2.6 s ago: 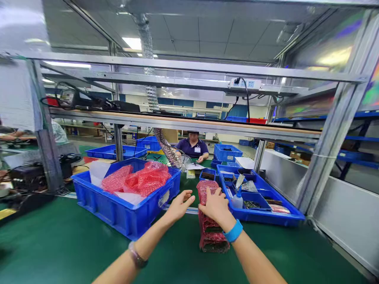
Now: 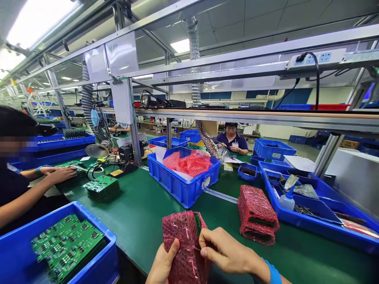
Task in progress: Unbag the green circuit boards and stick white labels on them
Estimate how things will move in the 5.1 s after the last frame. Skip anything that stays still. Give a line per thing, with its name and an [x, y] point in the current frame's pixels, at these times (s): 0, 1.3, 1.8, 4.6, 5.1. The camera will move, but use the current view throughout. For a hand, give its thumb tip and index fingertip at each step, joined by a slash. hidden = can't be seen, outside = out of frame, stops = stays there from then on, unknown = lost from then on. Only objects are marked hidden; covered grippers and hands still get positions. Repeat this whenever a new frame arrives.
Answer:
red bubble-wrap pack of boards: [185, 246] [178, 233] [179, 242] [145, 221] [174, 245]
bunch of green circuit boards: hidden hidden [193, 221] hidden [243, 267]
bunch of green circuit boards: hidden hidden hidden [161, 213] [185, 220]
left hand: [180, 237]/[181, 230] [181, 231]/[174, 228] [174, 237]/[172, 230] [148, 225]/[146, 210] [172, 245]/[170, 229]
right hand: [201, 257]/[208, 256] [182, 273]/[205, 271] [191, 233]/[191, 222] unknown

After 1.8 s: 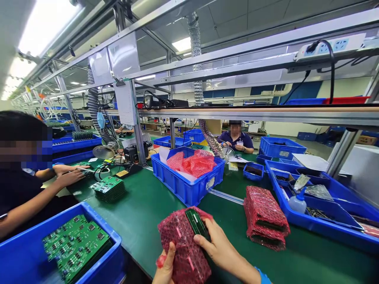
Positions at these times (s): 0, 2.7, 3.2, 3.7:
red bubble-wrap pack of boards: [184, 245] [149, 222] [178, 247] [171, 263]
bunch of green circuit boards: [197, 224] hidden [250, 272] [260, 277]
bunch of green circuit boards: hidden [165, 214] [190, 221] [189, 242]
left hand: [178, 240]/[177, 232] [152, 226]/[150, 211] [177, 247]/[174, 231] [168, 260]/[165, 245]

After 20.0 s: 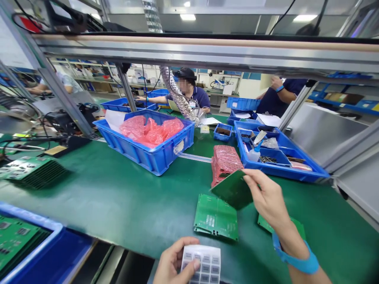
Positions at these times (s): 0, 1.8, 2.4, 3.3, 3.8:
sheet of white labels: [201, 265] [200, 274] [199, 270] [200, 274] hidden
green circuit board: [235, 189] [282, 226] [282, 226] [282, 226] hidden
green circuit board: [217, 215] [217, 215] [217, 215] [217, 215] [278, 217]
small white label: hidden hidden [214, 207] [213, 206] [275, 212]
right hand: [240, 180]/[234, 177] [214, 260]/[213, 267] [215, 203]/[216, 208] [217, 221]/[215, 191] [272, 227]/[274, 202]

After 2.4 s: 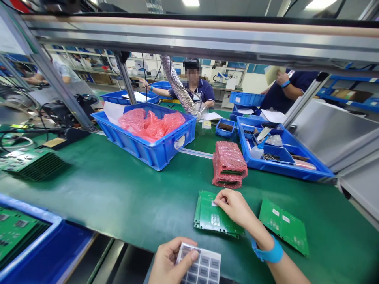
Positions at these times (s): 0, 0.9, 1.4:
green circuit board: [218, 212] [218, 212] [279, 216]
small white label: [214, 204] [214, 203] [277, 210]
right hand: [216, 200]/[216, 205] [218, 217]/[216, 188] [273, 225]/[276, 200]

